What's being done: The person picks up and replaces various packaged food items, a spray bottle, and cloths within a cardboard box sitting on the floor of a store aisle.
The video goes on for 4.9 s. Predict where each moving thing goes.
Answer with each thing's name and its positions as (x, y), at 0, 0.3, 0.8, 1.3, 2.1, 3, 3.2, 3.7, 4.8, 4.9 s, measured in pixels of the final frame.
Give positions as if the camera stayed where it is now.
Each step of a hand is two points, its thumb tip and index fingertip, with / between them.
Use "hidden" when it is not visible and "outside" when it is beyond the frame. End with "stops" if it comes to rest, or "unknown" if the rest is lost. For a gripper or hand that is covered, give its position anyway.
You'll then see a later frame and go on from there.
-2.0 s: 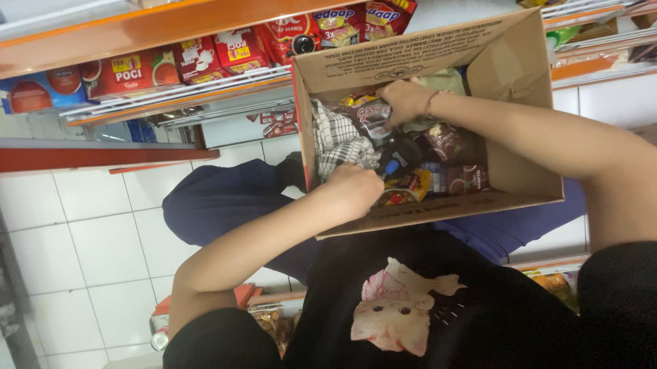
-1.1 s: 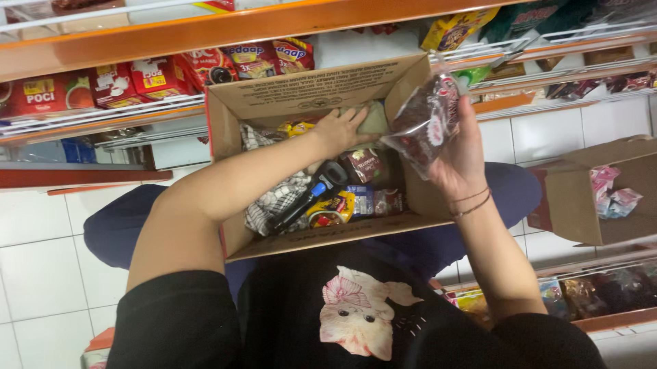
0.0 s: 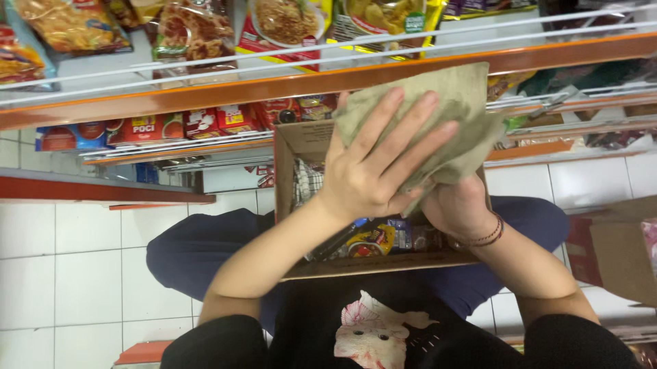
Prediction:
dark chocolate sprinkles packet: (482, 147) (483, 135) (486, 108) (428, 119) (409, 193) (434, 169) (434, 170) (434, 172) (428, 152) (429, 142)
olive green cloth: (431, 118) (413, 119) (345, 139) (378, 170) (398, 120) (371, 177) (362, 177) stops
white checkered cloth: (308, 182) (308, 182) (308, 182) (308, 182) (308, 182) (308, 182) (308, 182) (317, 224) (355, 193) (372, 191)
left hand: (438, 172)/(454, 121) (435, 171)/(434, 115) (350, 156)/(359, 138) (378, 187)/(375, 163) (411, 175)/(409, 123) (360, 202)/(370, 177) (346, 217)/(330, 196) (315, 199)/(324, 195) (386, 197)/(390, 168) (386, 190)/(395, 161)
right hand: (452, 148)/(427, 109) (450, 130)/(417, 106) (561, 95)/(511, 61) (450, 137)/(412, 91) (445, 131)/(411, 116) (445, 164)/(429, 147) (448, 165)/(434, 147) (440, 168)/(434, 142) (478, 139)/(411, 129) (461, 147)/(396, 134)

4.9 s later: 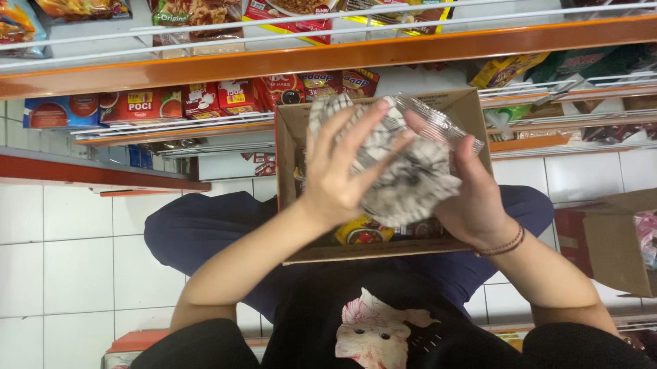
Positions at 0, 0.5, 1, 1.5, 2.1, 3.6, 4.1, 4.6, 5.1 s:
dark chocolate sprinkles packet: (436, 123) (469, 119) (435, 106) (440, 122) (500, 175) (513, 131) (509, 130) (481, 149) (479, 168)
white checkered cloth: (388, 162) (340, 125) (452, 200) (449, 207) (353, 173) (356, 125) stops
black barcode scanner: (344, 216) (344, 216) (344, 216) (344, 216) (344, 216) (432, 205) (397, 184) (384, 190) (374, 196)
left hand: (390, 173)/(401, 142) (349, 147)/(336, 115) (447, 200)/(474, 186) (450, 208)/(467, 191) (348, 201)/(353, 177) (424, 254)/(426, 205) (382, 224)/(375, 189) (371, 214)/(373, 187) (457, 217)/(464, 161)
right hand: (470, 128)/(402, 115) (484, 117)/(467, 90) (438, 154)/(418, 125) (466, 158)/(415, 141) (538, 167)/(465, 153) (507, 157)/(518, 125) (496, 153)/(524, 119) (468, 174)/(473, 152) (497, 212)/(485, 170)

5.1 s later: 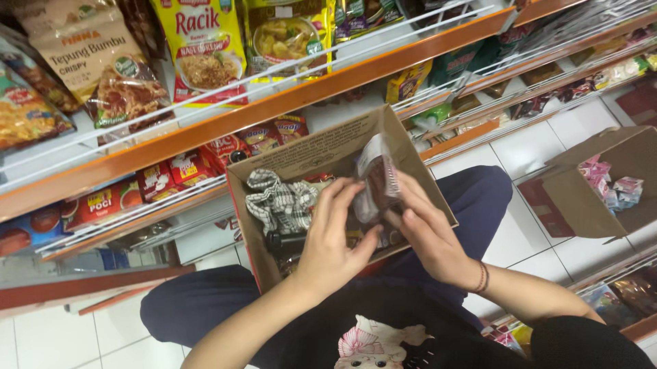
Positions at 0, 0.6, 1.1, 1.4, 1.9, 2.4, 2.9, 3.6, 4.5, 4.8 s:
dark chocolate sprinkles packet: (377, 182) (501, 39) outside outside outside outside outside stops
dark chocolate sprinkles packet: hidden hidden hidden hidden hidden hidden hidden hidden (346, 171) (356, 153)
left hand: (378, 229)/(357, 182) (449, 104)/(449, 47) (441, 25)/outside (426, 32)/outside (434, 24)/outside (436, 21)/outside (437, 15)/outside (354, 137)/(354, 123) (343, 194)/(342, 193) (343, 165)/(327, 169)
right hand: (409, 213)/(388, 180) (509, 93)/(532, 52) (559, 7)/outside outside outside outside outside (418, 93)/(431, 59) (364, 151)/(358, 142) (370, 138)/(369, 125)

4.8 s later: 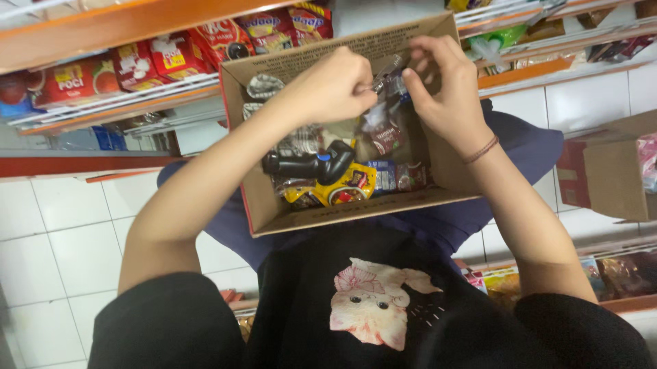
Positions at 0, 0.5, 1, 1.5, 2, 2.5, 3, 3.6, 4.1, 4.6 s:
dark chocolate sprinkles packet: (385, 84) (403, 75) (409, 90) (388, 104) (424, 114) (487, 82) (545, 60) outside outside outside
left hand: (365, 97)/(345, 97) (382, 63)/(372, 63) (381, 37)/(385, 37) outside (396, 105)/(401, 94) (425, 122)/(416, 31) (527, 89)/(546, 11) (588, 52)/outside outside outside
right hand: (409, 69)/(413, 50) (388, 101)/(392, 36) (391, 138)/(403, 62) (400, 149)/(395, 114) (432, 146)/(435, 98) (474, 116)/(507, 41) (568, 61)/(585, 33) (645, 3)/outside outside outside

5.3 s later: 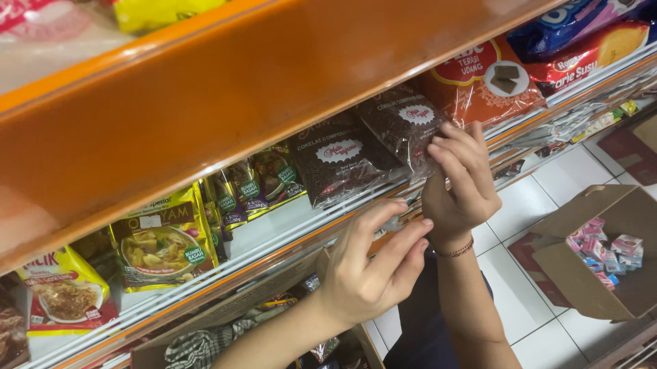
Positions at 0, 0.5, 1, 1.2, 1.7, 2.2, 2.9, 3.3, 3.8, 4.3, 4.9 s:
dark chocolate sprinkles packet: (409, 121) (402, 110) hidden hidden hidden hidden hidden hidden hidden hidden hidden
olive green cloth: hidden hidden hidden (287, 322) (297, 315) (298, 327) outside outside outside outside outside
white checkered cloth: (205, 345) (205, 345) (205, 345) (205, 345) (205, 345) (205, 345) (175, 357) (192, 333) (259, 365) outside outside
left hand: (420, 241)/(421, 220) (395, 277)/(404, 260) (311, 354)/(311, 347) (270, 341)/(270, 335) (289, 336)/(293, 307) (266, 341)/(281, 315) outside outside outside outside outside
right hand: (437, 151)/(434, 147) (426, 175)/(433, 150) (361, 283)/(347, 270) (304, 320)/(292, 312) (308, 305)/(298, 305) (303, 311)/(294, 312) outside/(212, 335) (241, 308)/(224, 319) (314, 300)/(304, 284) (254, 329)/(248, 322) (264, 324)/(264, 327)

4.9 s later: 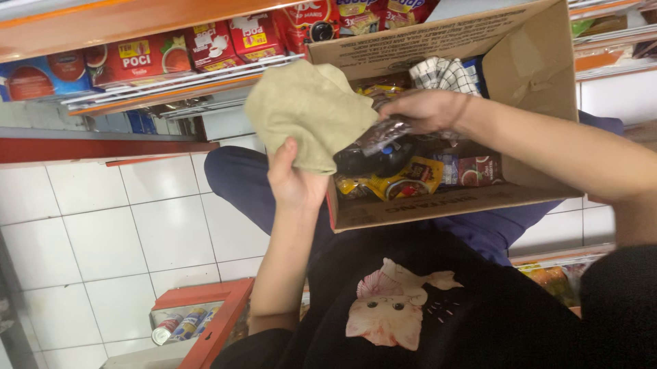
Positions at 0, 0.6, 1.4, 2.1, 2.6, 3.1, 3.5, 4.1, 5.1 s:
dark chocolate sprinkles packet: (388, 125) (547, 60) (600, 35) (589, 50) (567, 36) (550, 25) (566, 82) (583, 106) outside
olive green cloth: (306, 113) (510, 26) (489, 88) (538, 84) (600, 56) (561, 97) (435, 121) (403, 121) (403, 121)
white checkered cloth: (445, 76) (445, 76) (445, 76) (445, 76) (445, 76) (445, 76) (445, 76) (441, 115) (595, 81)
left hand: (288, 141)/(292, 99) (487, 105)/(515, 39) (452, 146)/(490, 119) (489, 155)/(505, 122) (547, 146)/(608, 87) (488, 172)/(540, 140) (397, 159)/(404, 135) (415, 133)/(471, 135) (523, 146)/(593, 132)
right hand: (376, 114)/(371, 118) (517, 68)/(485, 33) outside (644, 59)/(544, 26) (607, 68)/(529, 36) (629, 44)/(535, 35) (655, 49)/(590, 28) (651, 88)/(602, 69) outside/(604, 21)

